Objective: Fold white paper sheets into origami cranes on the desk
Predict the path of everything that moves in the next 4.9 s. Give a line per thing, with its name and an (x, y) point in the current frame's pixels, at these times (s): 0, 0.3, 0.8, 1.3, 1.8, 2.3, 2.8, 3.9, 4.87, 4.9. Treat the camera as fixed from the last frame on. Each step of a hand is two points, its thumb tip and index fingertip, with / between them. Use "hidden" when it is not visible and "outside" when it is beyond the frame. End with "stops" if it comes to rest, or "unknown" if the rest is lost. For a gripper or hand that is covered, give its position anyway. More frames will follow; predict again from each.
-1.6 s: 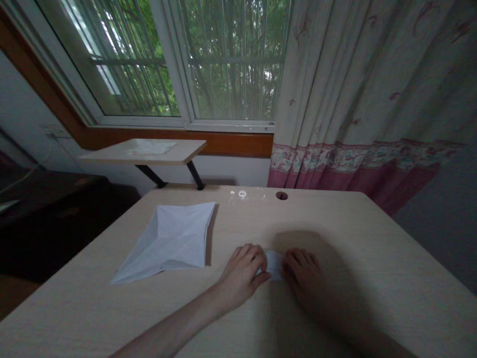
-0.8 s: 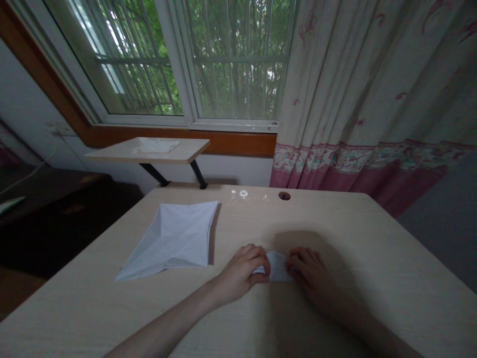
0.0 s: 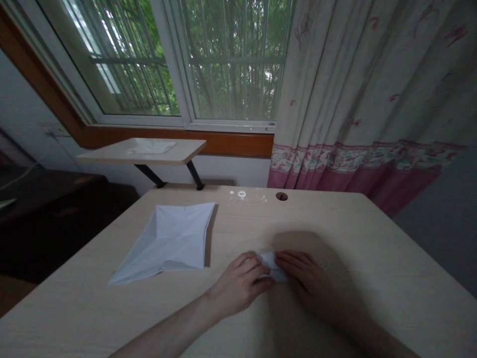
narrow folded white origami paper: (273, 266) (272, 265) (273, 271) (274, 277) (276, 278) (273, 277) (273, 276) (274, 274) stops
left hand: (271, 286)/(273, 284) (269, 286)/(273, 283) (270, 288)/(268, 283) (273, 301)/(268, 282) (266, 283)/(270, 277) (265, 267)/(273, 272) (271, 301)/(271, 273) (264, 285)/(274, 280) (274, 279)/(274, 274) (274, 279)/(274, 274)
right hand: (293, 276)/(274, 262) (288, 279)/(274, 264) (288, 282)/(276, 276) (294, 284)/(282, 286) (295, 283)/(280, 281) (288, 284)/(275, 270) (285, 283)/(274, 269) (286, 275)/(282, 276) (287, 273)/(281, 272) (287, 273)/(281, 271)

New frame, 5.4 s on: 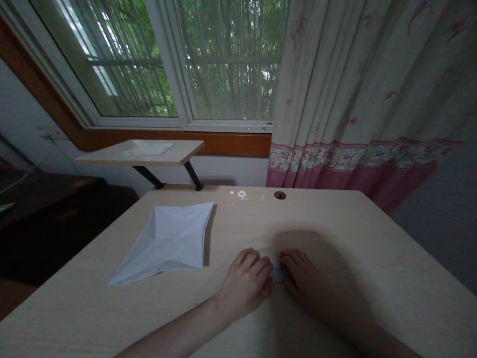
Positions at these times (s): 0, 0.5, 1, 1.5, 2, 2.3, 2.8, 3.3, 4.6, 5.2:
left hand: (270, 279)/(275, 270) (260, 284)/(275, 270) (258, 288)/(279, 274) (269, 286)/(277, 279) (270, 276)/(277, 277) (267, 277)/(275, 277) (265, 279)/(273, 273) (267, 273)/(267, 269) stops
right hand: (291, 274)/(278, 265) (297, 274)/(280, 268) (297, 281)/(276, 271) (295, 278)/(277, 273) (285, 278)/(274, 275) (290, 277)/(275, 276) (293, 277)/(277, 275) (289, 274)/(278, 273) (291, 274)/(280, 272) (283, 277)/(278, 280)

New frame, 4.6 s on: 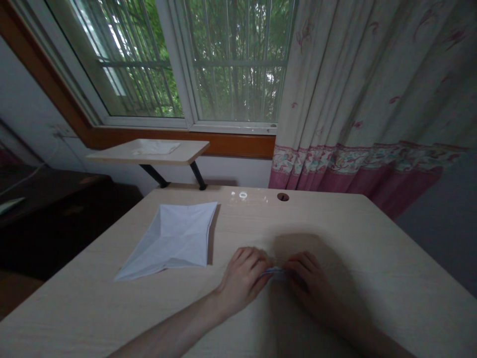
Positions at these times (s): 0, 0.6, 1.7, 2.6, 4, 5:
left hand: (270, 274)/(273, 268) (269, 270)/(273, 274) (272, 277)/(270, 275) (270, 280)/(274, 273) (269, 279)/(271, 265) (261, 264)/(269, 256)
right hand: (293, 275)/(283, 273) (286, 278)/(280, 280) (285, 275)/(281, 278) (285, 276)/(278, 278) (294, 271)/(279, 266) (286, 278)/(272, 270)

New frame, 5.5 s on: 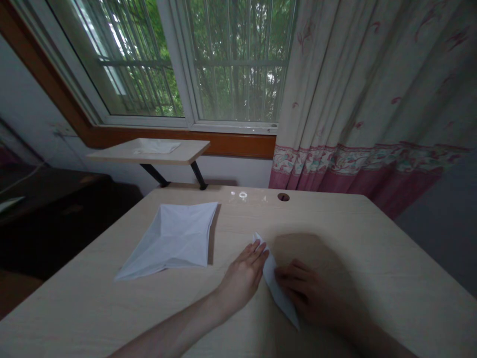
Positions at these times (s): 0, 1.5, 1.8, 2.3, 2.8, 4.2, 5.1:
narrow folded white origami paper: (273, 276) (275, 266) (276, 263) (275, 265) (273, 264) stops
left hand: (258, 265)/(272, 253) (261, 273)/(279, 273) (271, 277)/(274, 273) (269, 273)/(271, 268) (268, 268)/(265, 257) (265, 262)/(269, 261) (254, 266)/(270, 258)
right hand: (286, 289)/(273, 289) (293, 260)/(285, 255) (292, 261)/(286, 257) (293, 261)/(290, 262) (294, 260)/(291, 264) (301, 250)/(299, 253) (295, 282)/(273, 271)

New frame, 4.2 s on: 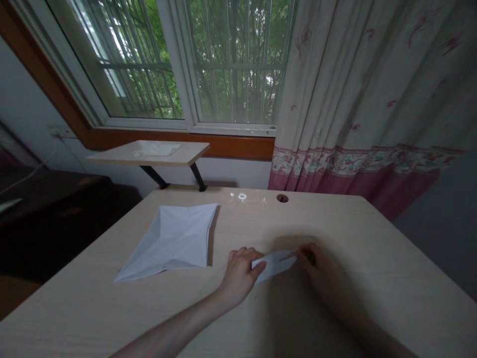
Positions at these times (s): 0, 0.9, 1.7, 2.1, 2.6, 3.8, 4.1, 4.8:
narrow folded white origami paper: (271, 266) (269, 265) (274, 273) (274, 276) (276, 281) stops
left hand: (264, 263)/(268, 263) (253, 267)/(269, 259) (259, 277)/(278, 263) (257, 279)/(274, 264) (270, 273)/(272, 263) (264, 271)/(270, 262) (270, 277)/(272, 262) (272, 274)/(272, 264)
right hand: (299, 251)/(298, 254) (294, 283)/(272, 272) (287, 275)/(275, 258) (288, 277)/(278, 260) (287, 275)/(278, 267) (286, 275)/(272, 259) (286, 274)/(273, 258) (288, 269)/(285, 277)

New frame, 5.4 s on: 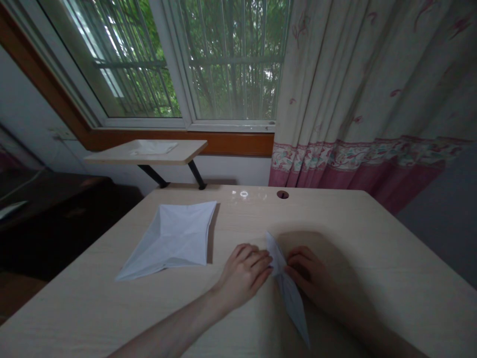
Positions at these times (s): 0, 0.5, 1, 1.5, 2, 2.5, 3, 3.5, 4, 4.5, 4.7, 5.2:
narrow folded white origami paper: (284, 279) (289, 265) (287, 250) (288, 247) (276, 260) (275, 269) (279, 285) (280, 286) (281, 288) (278, 270) (277, 265) (274, 265)
left hand: (272, 269)/(276, 260) (263, 268)/(277, 253) (263, 273)/(274, 252) (260, 262)/(271, 245) (261, 267)/(271, 261) (267, 270)/(270, 259) (270, 268)/(270, 260) (263, 284)/(275, 273) (268, 298)/(274, 284) (266, 288)/(273, 282) (268, 281)/(271, 279) (265, 279)/(271, 249)
right hand: (288, 266)/(287, 273) (299, 263)/(288, 262) (303, 267)/(293, 259) (301, 265)/(290, 261) (291, 272)/(278, 269) (286, 279)/(274, 274) (290, 285)/(278, 284) (295, 281)/(280, 277) (294, 283)/(283, 279) (290, 284)/(286, 282) (289, 278)/(285, 276) (289, 272)/(278, 259)

